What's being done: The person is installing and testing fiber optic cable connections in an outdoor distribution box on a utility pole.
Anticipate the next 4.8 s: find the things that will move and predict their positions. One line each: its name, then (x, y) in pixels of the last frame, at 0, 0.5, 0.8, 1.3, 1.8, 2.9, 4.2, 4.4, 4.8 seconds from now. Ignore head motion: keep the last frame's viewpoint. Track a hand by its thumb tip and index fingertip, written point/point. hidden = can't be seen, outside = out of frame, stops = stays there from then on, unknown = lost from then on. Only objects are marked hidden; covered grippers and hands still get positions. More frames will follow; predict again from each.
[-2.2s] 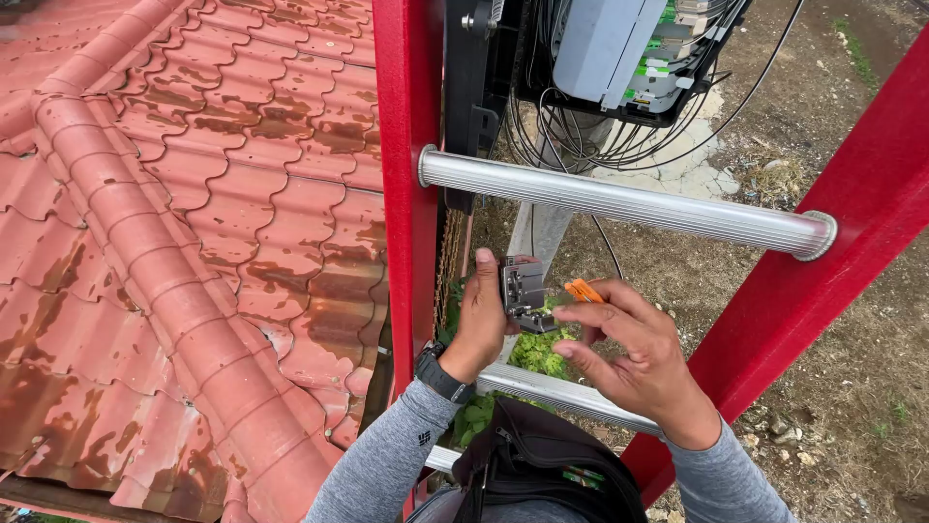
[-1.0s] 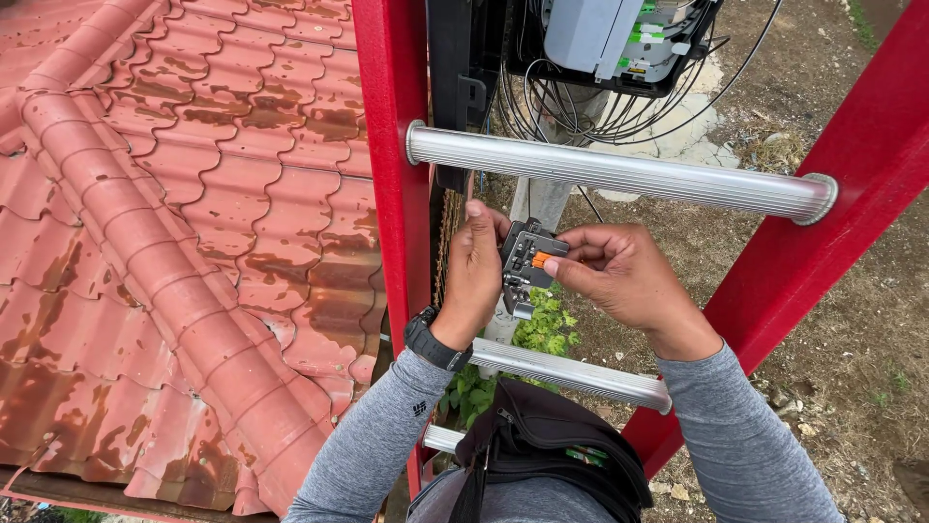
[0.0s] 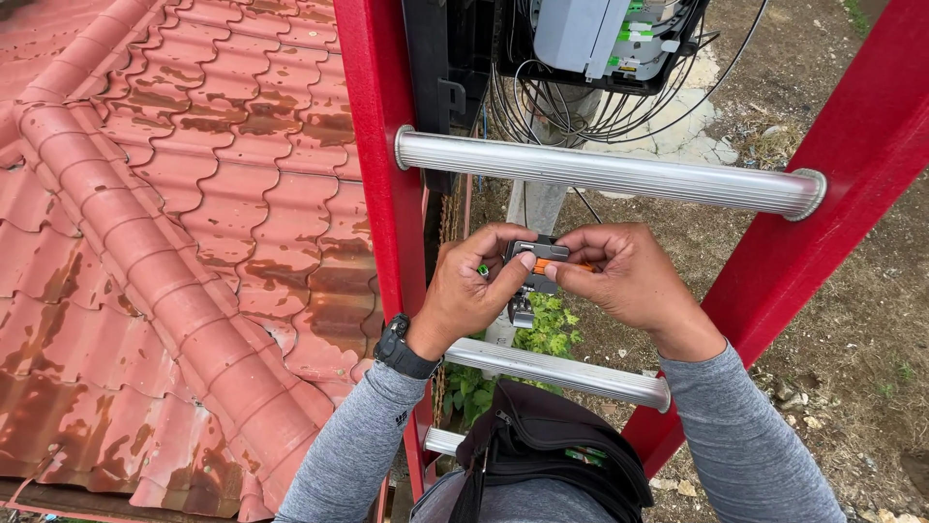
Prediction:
metal fiber cleaver: (533, 269) (541, 258) (540, 259) (524, 272) (592, 465) (562, 432) hidden hidden hidden
orange fiber length guide: (549, 267) (558, 254) (557, 255) (541, 268) (581, 222) (557, 265) (556, 409) hidden hidden
black fiber cable with orange end clip: (589, 208) (594, 203) (597, 205) (578, 206) (582, 198) (567, 207) (594, 234) (583, 238) (569, 244)
left hand: (530, 260)/(533, 237) (488, 258)/(499, 209) (487, 236)/(488, 209) (507, 318)/(530, 228) (618, 503)/(608, 459) (562, 293)/(566, 254) (561, 412)/(555, 397) (552, 423)/(552, 419) (550, 441)/(540, 442)
right hand: (551, 270)/(550, 257) (563, 260)/(561, 250) (562, 261)/(560, 250) (550, 272)/(546, 263) (593, 229)/(587, 227) (576, 273)/(570, 242) (605, 261)/(608, 264) (593, 264)/(600, 267) (580, 272)/(588, 273)

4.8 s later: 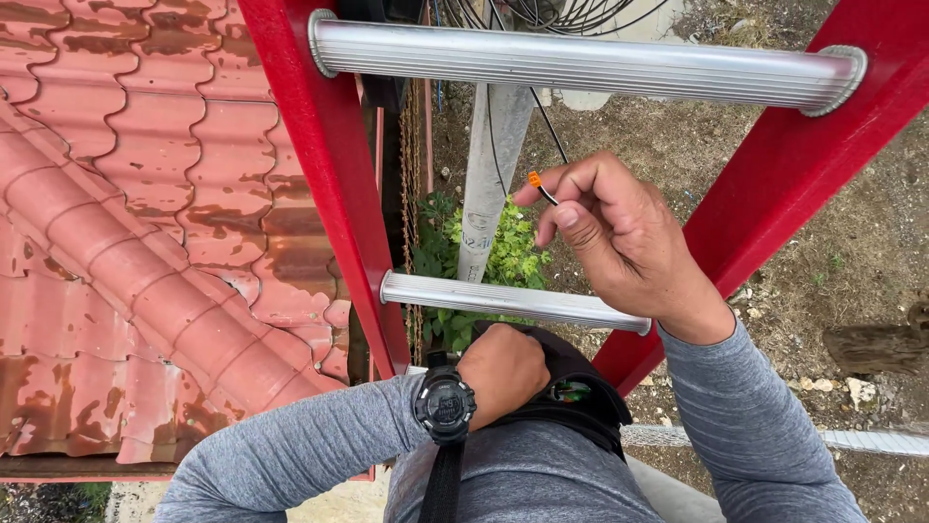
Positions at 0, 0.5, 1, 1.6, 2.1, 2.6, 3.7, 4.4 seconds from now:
black fiber cable with orange end clip: (544, 192) (533, 199) (490, 226) (482, 154) stops
white wipe sachet: hidden hidden hidden hidden hidden hidden (486, 350) (482, 293)
left hand: (525, 378)/(516, 380) (544, 407)/(526, 386) (493, 401)/(478, 394) (449, 390)/(443, 379) (482, 365)/(474, 346) (466, 309)/(462, 301) (456, 327)/(453, 320) (467, 285)/(469, 280)
right hand: (555, 209)/(563, 209) (550, 211)/(561, 215) (516, 226)/(509, 220) (521, 420)/(536, 386) (531, 450)/(515, 421) (513, 477)/(508, 448) (496, 354)/(484, 338) (497, 292)/(501, 280)

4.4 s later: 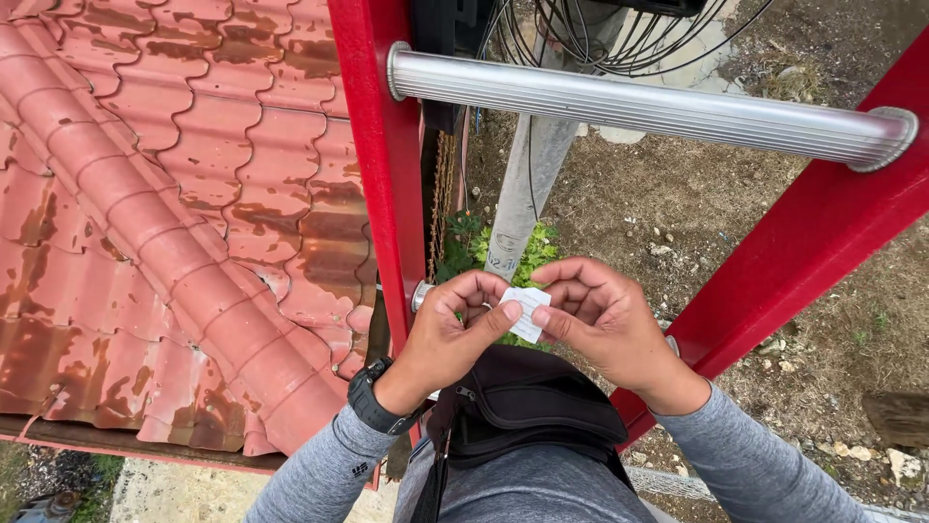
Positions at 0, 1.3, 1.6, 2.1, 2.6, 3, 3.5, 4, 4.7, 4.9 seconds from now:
black fiber cable with orange end clip: (530, 174) (530, 174) (530, 174) (530, 174) (530, 174) (530, 174) (530, 174) (521, 184) (496, 215) (545, 220)
white wipe sachet: (525, 312) (538, 274) (539, 275) (536, 240) (518, 245) (453, 319) (398, 340) (388, 362) (406, 304) (419, 271)
small white cleaning wipe: hidden hidden hidden (550, 294) (560, 275) (494, 309) (436, 318) (424, 340) (445, 287) (462, 256)
left hand: (512, 303)/(513, 299) (510, 258)/(507, 254) (530, 261)/(526, 250) (518, 243)/(514, 243) (516, 252)/(521, 234) (487, 317)/(489, 319) (426, 328)/(426, 334) (414, 351)/(415, 357) (433, 296)/(432, 302) (450, 266)/(448, 274)
right hand: (540, 313)/(545, 302) (578, 256)/(561, 268) (563, 264)/(551, 250) (569, 282)/(562, 288) (576, 269)/(568, 277) (496, 299)/(497, 304) (436, 308)/(441, 311) (440, 219)/(423, 196) (512, 220)/(502, 215) (561, 239)/(552, 226)

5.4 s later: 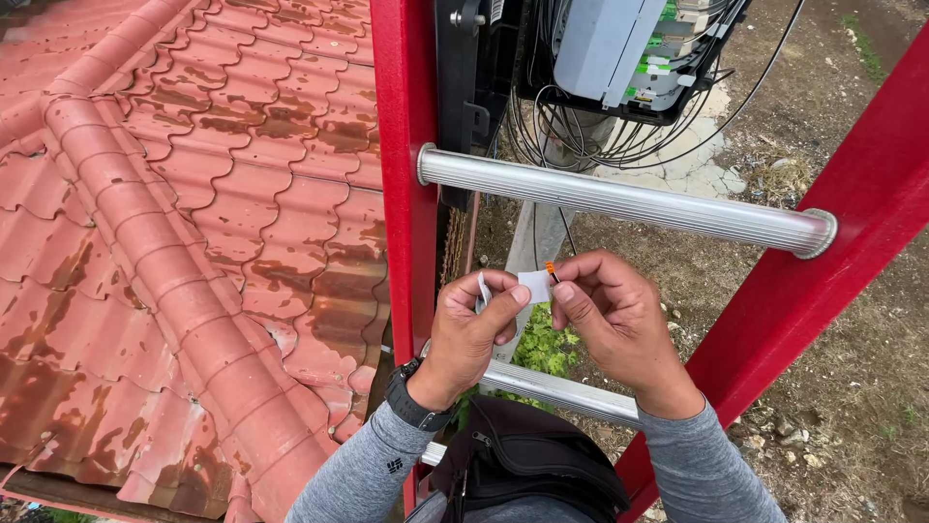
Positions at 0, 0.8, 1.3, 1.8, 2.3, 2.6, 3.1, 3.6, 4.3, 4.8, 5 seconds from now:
black fiber cable with orange end clip: (555, 278) (561, 302) (553, 286) (556, 284) (552, 286) (553, 289) (556, 290) (554, 286) (572, 287) (607, 315) (639, 299)
white wipe sachet: (483, 291) (487, 299) (479, 283) (486, 294) (488, 291) (488, 289) (488, 286) (485, 283) (457, 266) (469, 277) (461, 278)
small white cleaning wipe: (534, 286) (534, 293) (536, 280) (541, 277) (535, 274) (531, 273) (526, 272) (522, 268) (483, 235) hidden hidden
green and white fiber connector: hidden hidden hidden hidden hidden hidden hidden hidden (513, 301) (536, 295) (560, 282)
left hand: (520, 295)/(520, 295) (519, 298)/(521, 302) (523, 285)/(519, 289) (533, 298)/(536, 268) (533, 292)/(536, 264) (526, 286)/(530, 270) (522, 279)/(527, 270) (522, 275)/(525, 267) (476, 235)/(485, 241) (470, 260)/(469, 265) (493, 285)/(482, 289)
right hand: (560, 293)/(555, 284) (572, 308)/(575, 297) (564, 290)/(568, 278) (562, 287)/(567, 277) (559, 290)/(562, 278) (555, 289)/(559, 276) (557, 289)/(561, 277) (560, 291)/(564, 276) (570, 286)/(581, 277) (549, 314)/(560, 301) (576, 296)/(584, 283)

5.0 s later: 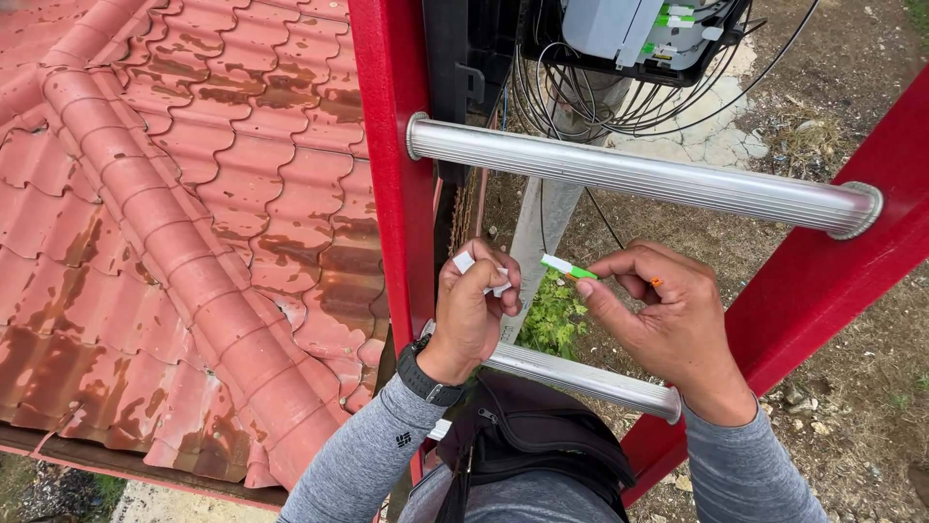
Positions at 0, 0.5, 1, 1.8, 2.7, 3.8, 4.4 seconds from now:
black fiber cable with orange end clip: (652, 283) (638, 275) (627, 274) (627, 289) (615, 270) (561, 277) (561, 274)
white wipe sachet: (464, 263) (473, 272) (481, 281) (491, 271) (493, 284) (471, 276) (474, 276)
green and white fiber connector: (569, 269) (567, 268) (567, 277) (542, 262) (542, 270) (510, 250) (514, 251)
left hand: (499, 270)/(487, 274) (493, 248)/(492, 294) (465, 238)/(519, 284) (529, 252)/(540, 248) (525, 260)/(532, 262) (492, 241)/(506, 249) (495, 241)/(508, 250)
right hand: (585, 284)/(594, 270) (582, 284)/(594, 275) (583, 290)/(594, 277) (563, 300)/(577, 267) (546, 309)/(599, 258) (566, 290)/(580, 279) (570, 285)/(581, 278)

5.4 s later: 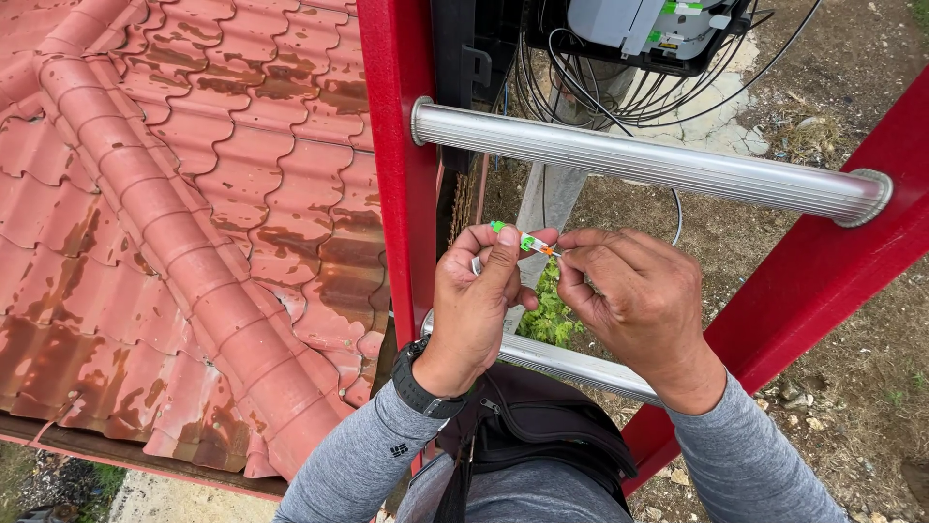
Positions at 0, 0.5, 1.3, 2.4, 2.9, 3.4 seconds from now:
black fiber cable with orange end clip: (556, 254) (555, 251) (555, 252) (680, 210) (671, 208) (671, 213)
green and white fiber connector: (523, 240) (525, 239) (527, 239) (538, 250) (534, 294) (538, 273)
left hand: (505, 229)/(515, 239) (510, 231)/(517, 238) (513, 232)/(517, 230) (527, 245)/(542, 242) (510, 237)/(526, 243) (513, 269)/(517, 296)
right hand: (565, 262)/(574, 261) (562, 259)/(571, 254) (561, 265)/(571, 253) (564, 260)/(569, 249) (585, 302)/(557, 282) (564, 287)/(566, 272)

